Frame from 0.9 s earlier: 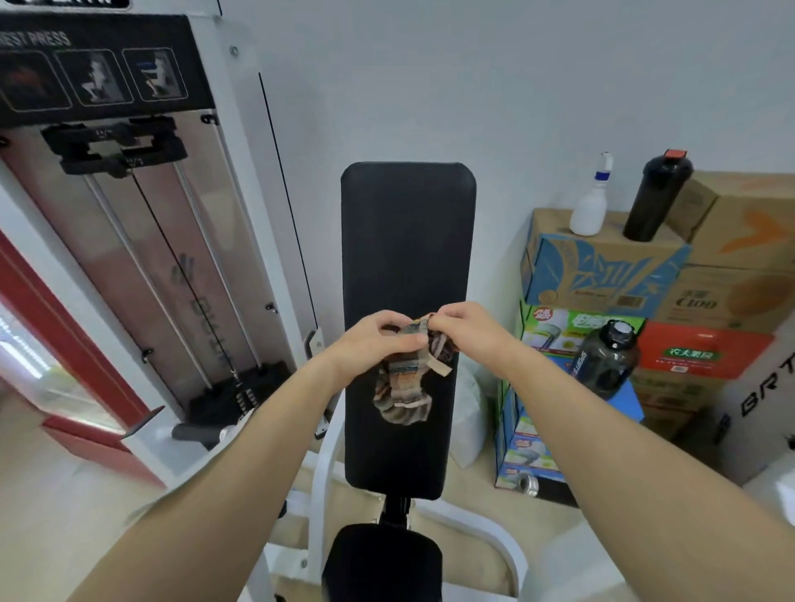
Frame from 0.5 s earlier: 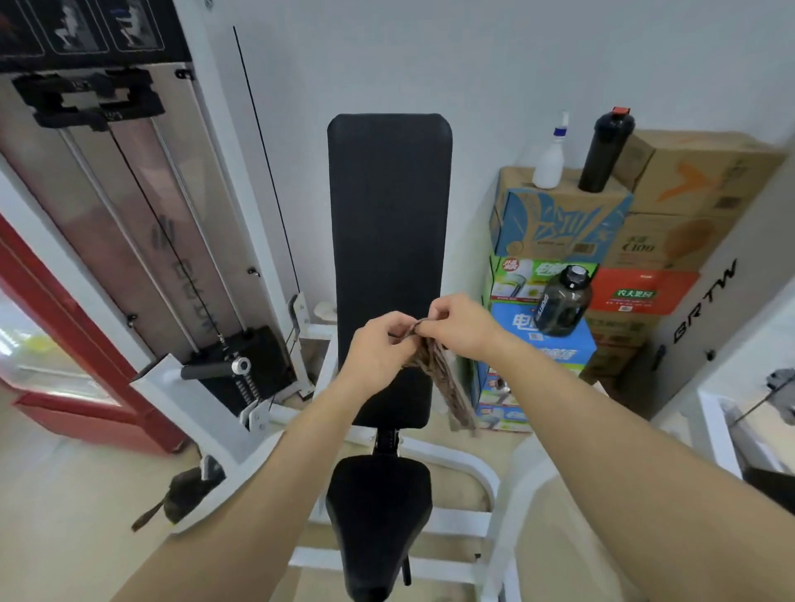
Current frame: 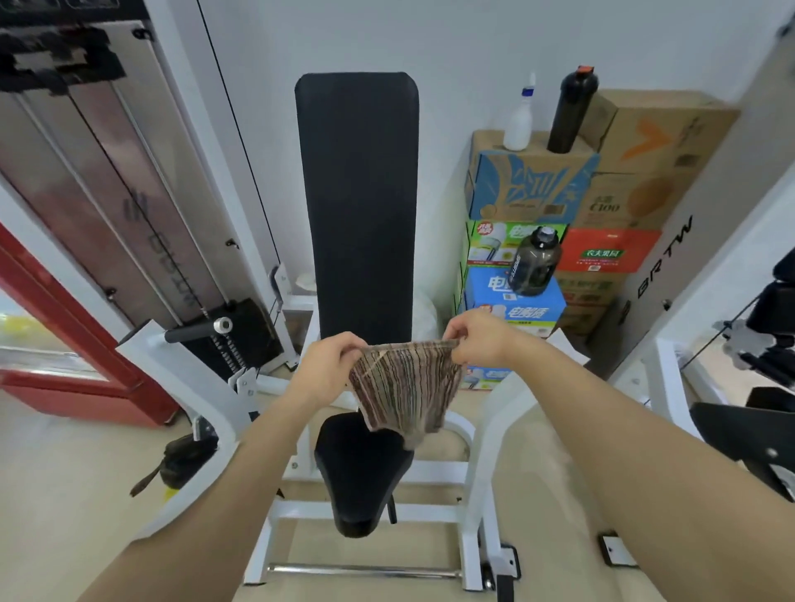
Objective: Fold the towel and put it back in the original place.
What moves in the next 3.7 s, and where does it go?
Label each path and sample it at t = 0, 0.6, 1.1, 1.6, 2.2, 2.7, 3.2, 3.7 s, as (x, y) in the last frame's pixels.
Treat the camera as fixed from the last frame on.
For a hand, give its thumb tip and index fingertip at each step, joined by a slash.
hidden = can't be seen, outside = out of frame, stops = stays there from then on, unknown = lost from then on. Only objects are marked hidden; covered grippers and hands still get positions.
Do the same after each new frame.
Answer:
striped brown towel: (405, 387) (583, 413) (757, 444) (732, 419) outside outside outside outside
left hand: (356, 349)/(368, 354) (525, 367)/(530, 366) (713, 401)/(722, 395) (747, 378)/(738, 375) (785, 379)/(788, 356) outside outside/(785, 420) outside/(783, 477)
right hand: (456, 357)/(445, 354) (647, 394)/(626, 364) (740, 403)/(747, 392) (750, 395)/(762, 383) outside outside outside outside

